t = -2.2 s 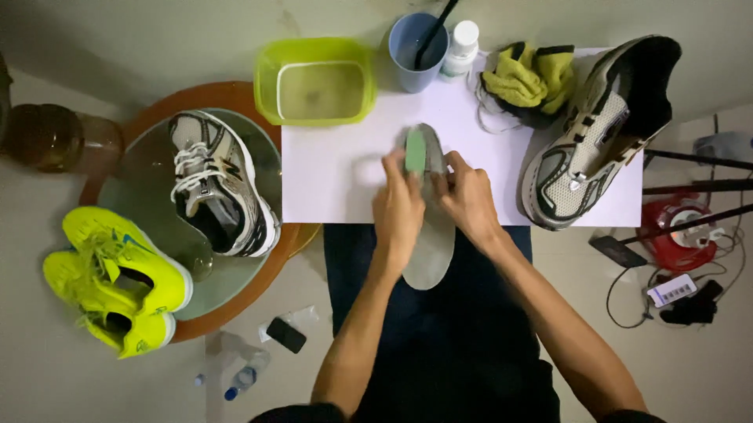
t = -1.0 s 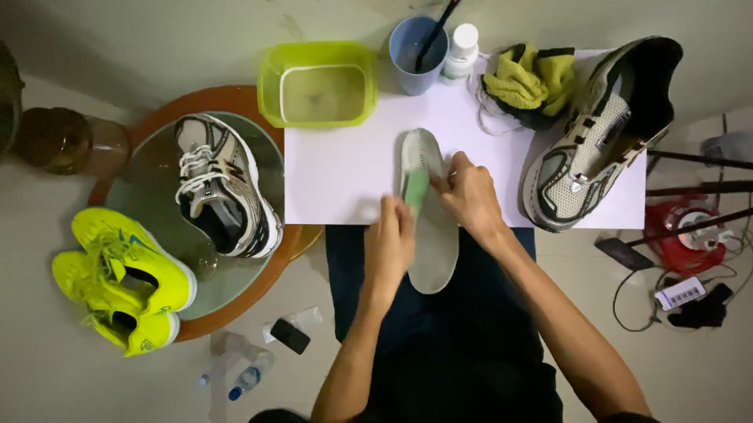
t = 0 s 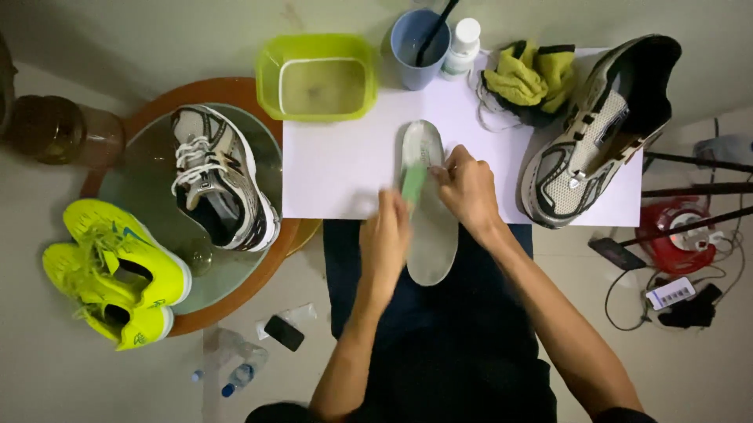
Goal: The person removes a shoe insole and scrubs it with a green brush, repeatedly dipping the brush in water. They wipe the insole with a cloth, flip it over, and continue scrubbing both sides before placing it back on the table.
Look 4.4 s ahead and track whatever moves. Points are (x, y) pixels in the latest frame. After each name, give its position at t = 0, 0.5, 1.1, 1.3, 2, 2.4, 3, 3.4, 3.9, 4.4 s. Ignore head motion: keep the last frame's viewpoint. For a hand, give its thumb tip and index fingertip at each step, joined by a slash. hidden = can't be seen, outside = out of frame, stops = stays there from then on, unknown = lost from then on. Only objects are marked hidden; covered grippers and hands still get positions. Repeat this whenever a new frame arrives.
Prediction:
gray shoe insole: (429, 203) (428, 202) (429, 203) (433, 201) (434, 148) stops
green scrub brush: (411, 190) (399, 202) (414, 205) (394, 202) (341, 187) (371, 195) (373, 190) (365, 203) (364, 210) (372, 196)
left hand: (408, 207)/(401, 210) (395, 217)/(389, 222) (409, 214)/(402, 217) (391, 218)/(384, 218) (325, 202)/(329, 197) (360, 208)/(358, 202) (361, 205)/(361, 209) (355, 210)/(350, 219) (355, 218)/(343, 236) (364, 209)/(356, 216)
right hand: (438, 169)/(448, 171) (441, 169)/(449, 171) (442, 169)/(449, 174) (446, 168)/(448, 167) (398, 152)/(392, 152) (413, 186)/(413, 143) (412, 190)/(419, 136) (410, 187)/(422, 115) stops

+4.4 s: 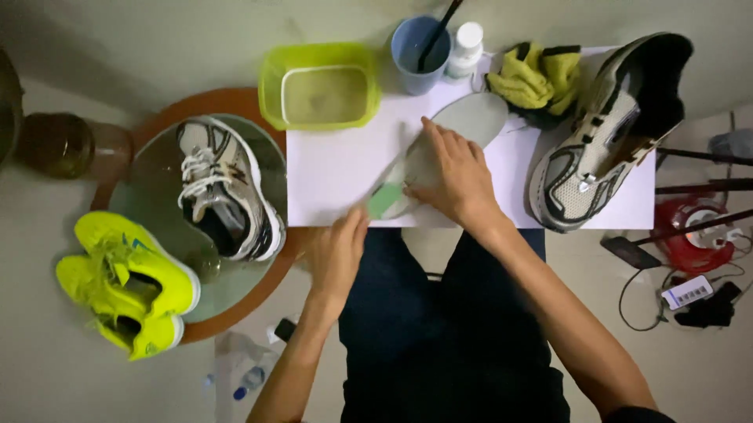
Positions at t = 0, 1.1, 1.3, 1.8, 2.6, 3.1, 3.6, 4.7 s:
green scrub brush: (378, 206) (384, 185) (392, 173) (390, 188) (418, 135) (406, 167) (378, 181) (323, 121)
left hand: (369, 219)/(362, 226) (376, 197)/(371, 199) (384, 184)/(382, 181) (389, 205)/(378, 194) (419, 148)/(408, 145) (405, 179)/(397, 170) (365, 193)/(366, 191) (318, 146)/(315, 127)
right hand: (415, 195)/(426, 118) (411, 193)/(436, 112) (412, 192)/(437, 112) (409, 194)/(446, 106) (415, 195)/(442, 111) (410, 198)/(440, 113) (417, 199)/(439, 119) (440, 190)/(421, 167)

